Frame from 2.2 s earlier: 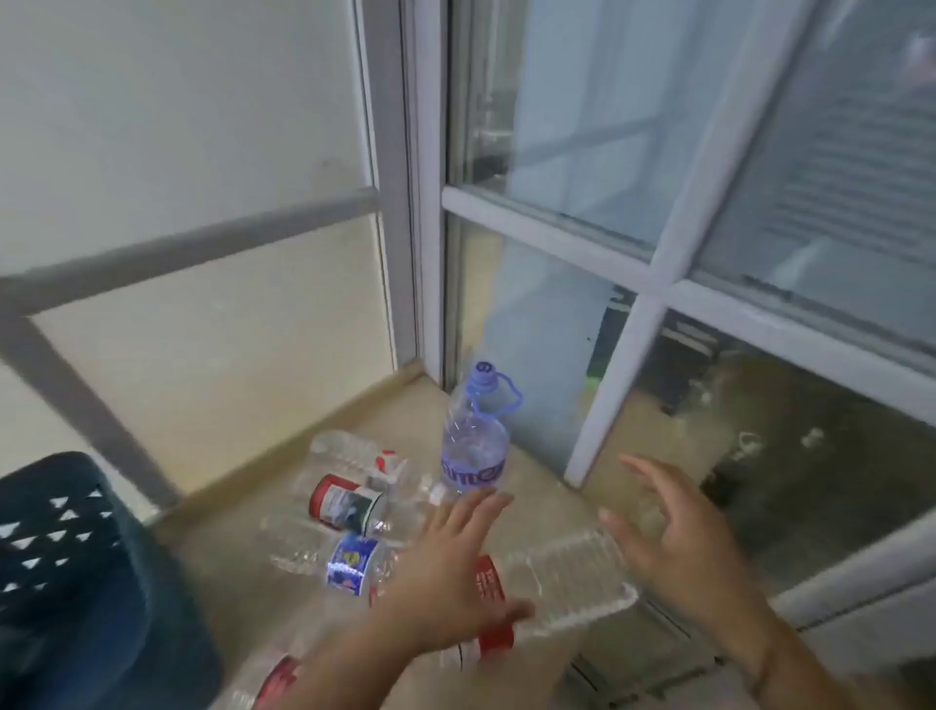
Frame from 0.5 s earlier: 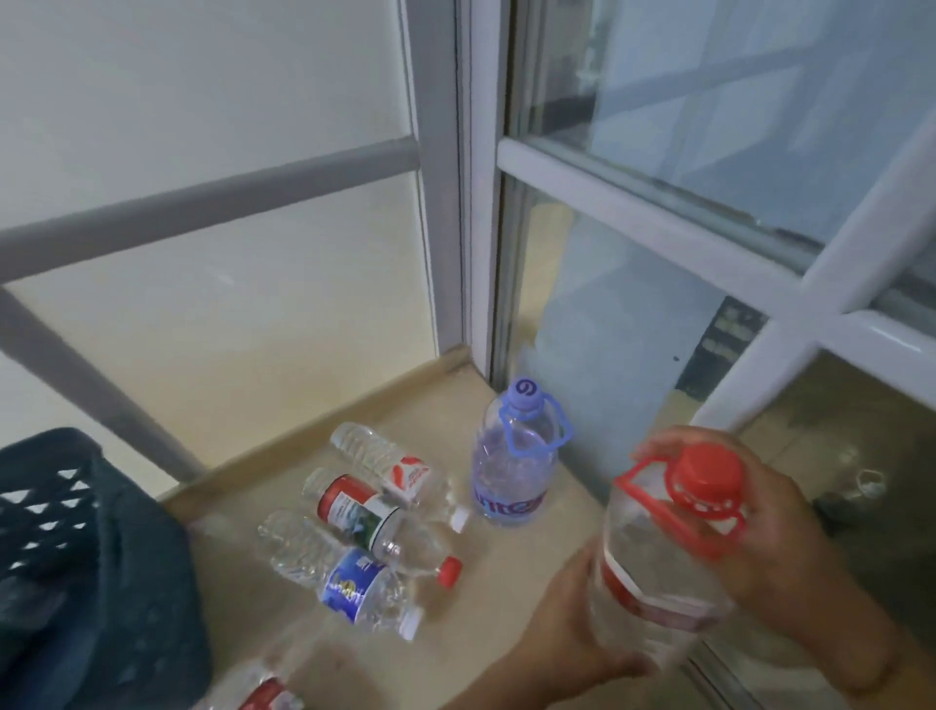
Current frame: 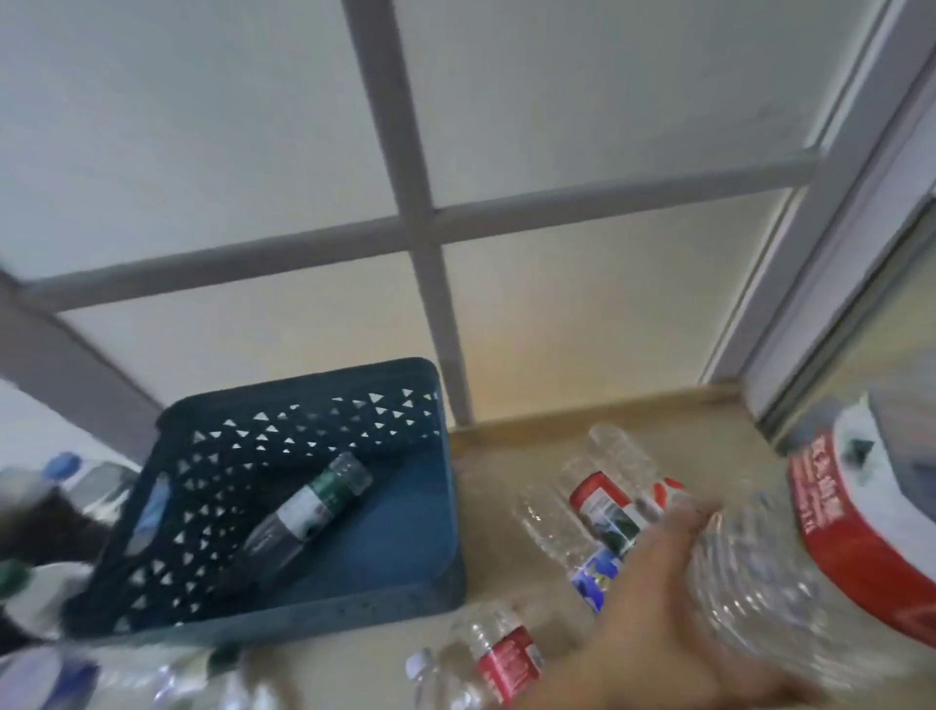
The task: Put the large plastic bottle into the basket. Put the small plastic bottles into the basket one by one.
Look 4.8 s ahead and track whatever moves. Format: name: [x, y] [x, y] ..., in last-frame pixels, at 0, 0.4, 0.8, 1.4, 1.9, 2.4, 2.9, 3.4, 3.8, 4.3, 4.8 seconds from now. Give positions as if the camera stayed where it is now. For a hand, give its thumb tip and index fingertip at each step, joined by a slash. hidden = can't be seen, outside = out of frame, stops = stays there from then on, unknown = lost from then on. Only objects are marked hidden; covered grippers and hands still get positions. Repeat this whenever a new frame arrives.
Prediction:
large clear bottle with red cap and handle: [739, 574] [494, 460] [322, 380] [363, 405] stops
small green-capped bottle with green and white label: [297, 520] [297, 520] [297, 520] [297, 520] [311, 511] [314, 504] [270, 485] [296, 474] [202, 561] [178, 588] [174, 583]

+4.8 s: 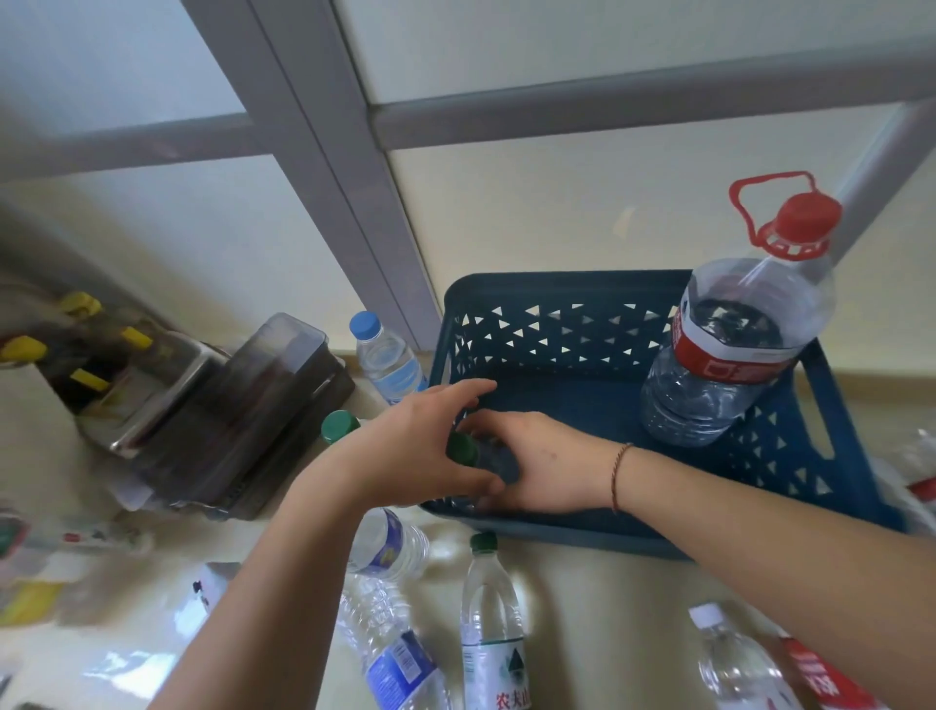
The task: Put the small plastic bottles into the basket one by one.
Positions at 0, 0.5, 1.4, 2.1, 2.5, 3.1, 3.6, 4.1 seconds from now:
small green-capped bottle with green and white label: [483, 468] [465, 501] [465, 501] [472, 472] [481, 463] [471, 474] stops
small green-capped bottle with white label: [494, 644] [500, 665] [638, 569] [538, 476] [540, 479] stops
left hand: [500, 477]/[501, 374] [532, 675]/[493, 592] [533, 571]/[469, 438] [471, 475]/[490, 440] [494, 492]/[511, 419] outside [917, 601]/outside outside
right hand: [468, 505]/[456, 438] [492, 631]/[479, 613] [741, 493]/[748, 391] [513, 482]/[519, 454] [516, 505]/[527, 452] outside outside outside

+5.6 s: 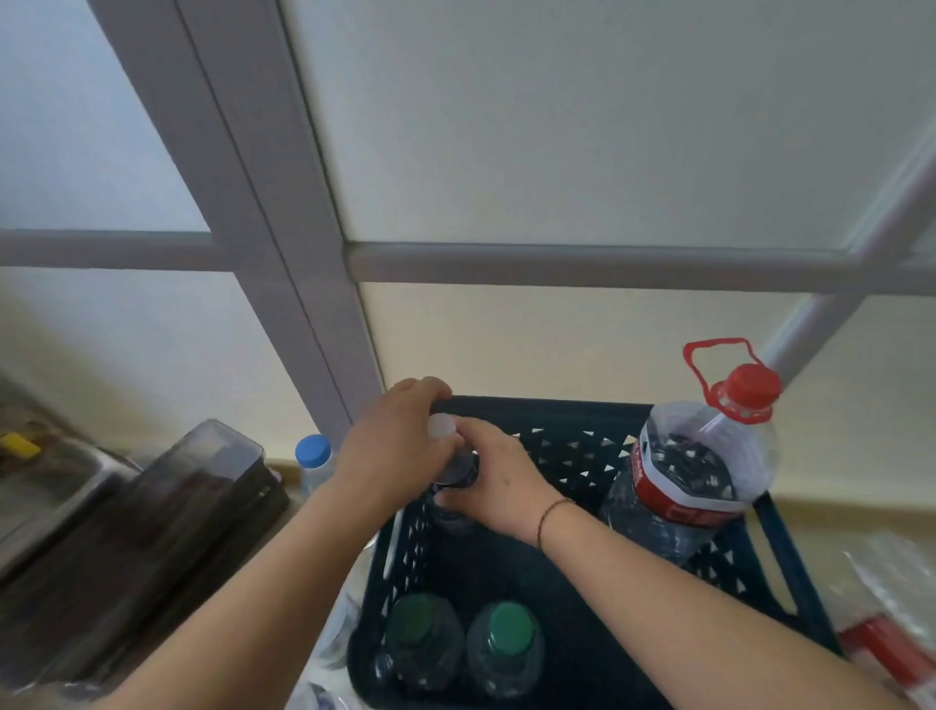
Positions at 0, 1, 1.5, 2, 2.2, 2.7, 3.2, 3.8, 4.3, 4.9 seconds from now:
small red-capped bottle with red and white label: [889, 651] outside outside [732, 546] [487, 529] [436, 539] [455, 562] stops
small red-capped bottle with red and white label: outside outside outside outside outside outside outside outside outside [520, 520]
left hand: [457, 430]/[452, 394] outside outside [787, 567]/[703, 385] [498, 529]/[497, 442] [423, 538]/[426, 506] outside outside outside [542, 472]/[546, 436]
right hand: [441, 496]/[435, 427] outside unknown

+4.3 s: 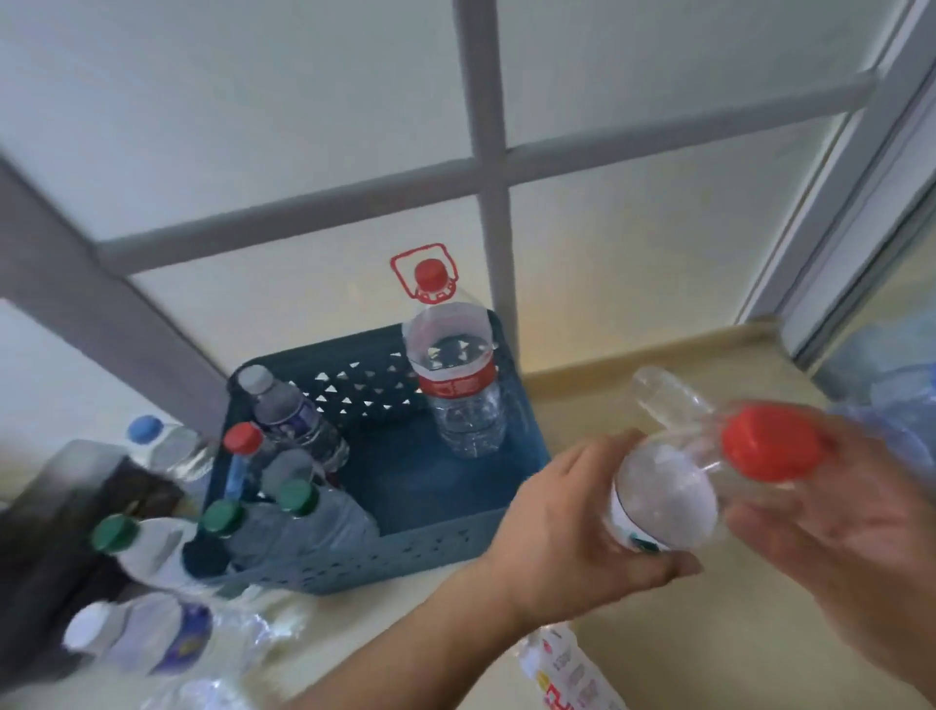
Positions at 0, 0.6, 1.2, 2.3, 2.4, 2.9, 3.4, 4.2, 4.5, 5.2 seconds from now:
small red-capped bottle with red and white label: [687, 483] [299, 424] [327, 452] [334, 454] [334, 454] [334, 454] [334, 454] [331, 459] [325, 457] [315, 456]
white-capped bottle with white label and red lettering: [567, 676] [567, 676] [567, 676] [577, 698] [578, 696] [498, 665] [392, 597] [364, 444] [367, 453] [373, 446]
left hand: [696, 570]/[651, 432] [265, 376]/[274, 351] [301, 412]/[305, 397] outside/[525, 663] outside/[519, 662] [544, 689]/[461, 636] [484, 696]/[440, 581] [316, 449]/[325, 422] [319, 454]/[344, 401] outside
right hand: [747, 515]/[728, 409] [262, 407]/[259, 364] [298, 441]/[296, 417] [497, 641]/[495, 569] [501, 651]/[494, 575] outside/[475, 619] [352, 571]/[323, 508] [345, 422]/[336, 399] [345, 436]/[341, 401] [193, 692]/[162, 696]

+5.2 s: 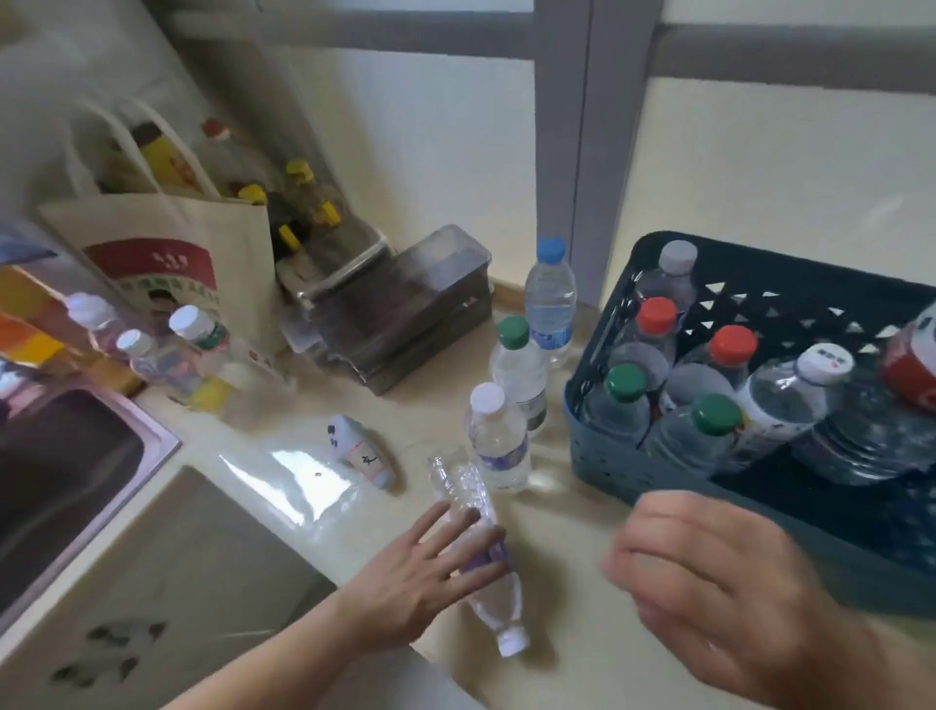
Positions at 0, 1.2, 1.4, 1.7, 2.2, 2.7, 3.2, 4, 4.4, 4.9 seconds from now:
small white-capped bottle with blue label: [480, 549] [573, 524] [612, 513] outside [741, 296] [728, 318] stops
small white-capped bottle with blue label: [499, 439] [499, 439] [499, 439] [499, 439] [499, 439] [499, 439] [499, 439] [555, 305] outside [804, 299]

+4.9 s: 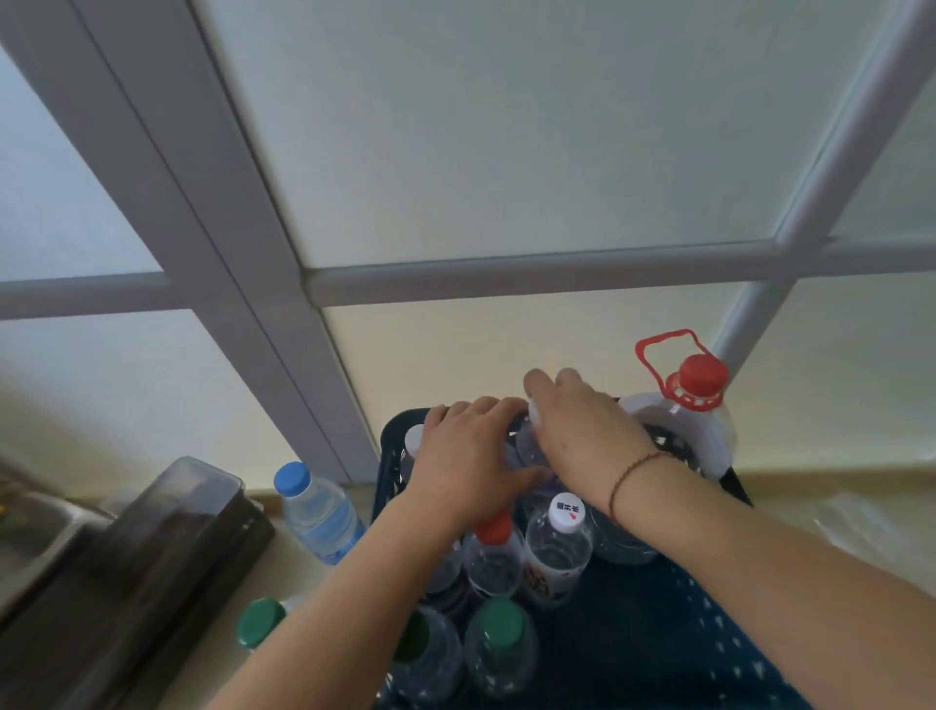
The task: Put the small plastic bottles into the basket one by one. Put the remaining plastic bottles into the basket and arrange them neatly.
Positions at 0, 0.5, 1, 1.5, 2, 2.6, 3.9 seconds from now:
small white-capped bottle with blue label: [532, 444] [548, 462] stops
small blue-capped bottle with light blue label: [320, 517] [320, 517] [320, 517] [315, 521] [334, 362] [619, 641] [569, 635]
left hand: [555, 463]/[528, 401] [506, 464]/[483, 383] [214, 667]/[224, 611] [356, 560]/[335, 502] [358, 469]/[324, 363] outside/[603, 572] outside
right hand: [545, 433]/[528, 391] [533, 456]/[538, 416] [271, 527]/[271, 460] [283, 499]/[273, 480] [315, 312]/[285, 240] [660, 660]/[626, 605] outside

